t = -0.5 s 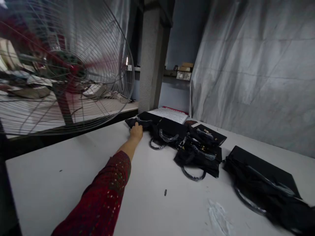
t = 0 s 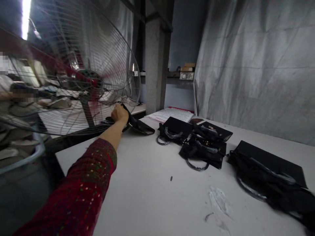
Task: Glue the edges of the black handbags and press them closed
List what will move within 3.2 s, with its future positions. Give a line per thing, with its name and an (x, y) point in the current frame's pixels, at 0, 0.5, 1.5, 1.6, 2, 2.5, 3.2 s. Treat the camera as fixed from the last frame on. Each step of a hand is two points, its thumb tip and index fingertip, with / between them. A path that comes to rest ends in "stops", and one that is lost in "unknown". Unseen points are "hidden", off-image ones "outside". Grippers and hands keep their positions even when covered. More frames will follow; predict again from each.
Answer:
black handbag with gold clasp: (134, 123) (149, 141) hidden hidden hidden hidden hidden
left hand: (122, 107)/(121, 107) (146, 95)/(149, 93) unknown

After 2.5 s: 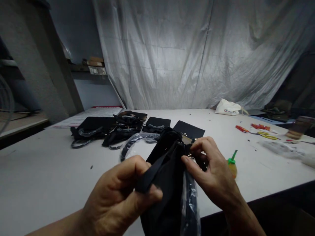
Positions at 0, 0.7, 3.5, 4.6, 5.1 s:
black handbag with gold clasp: (167, 184) (165, 186) (125, 184) (121, 186) (120, 185)
left hand: (159, 187)/(148, 194) (159, 146)/(161, 121) (82, 173)/(86, 148) (76, 163)/(83, 151) (77, 163)/(84, 153)
right hand: (187, 155)/(193, 155) (189, 173)/(194, 174) (121, 150)/(117, 149) (124, 142)/(124, 138) (126, 140)/(125, 139)

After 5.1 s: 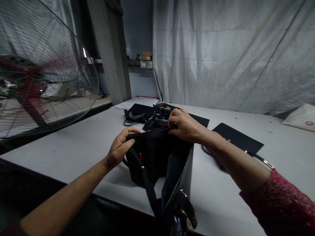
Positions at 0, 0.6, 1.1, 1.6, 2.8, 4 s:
left hand: (135, 140)/(138, 133) (134, 139)/(138, 134) (134, 139)/(136, 136) (133, 136)/(137, 137) (149, 137)/(149, 135) (160, 131)/(158, 131)
right hand: (171, 131)/(171, 130) (172, 127)/(169, 128) (171, 128)/(170, 130) (172, 128)/(173, 131) (176, 127)/(175, 130) (173, 126)/(174, 128)

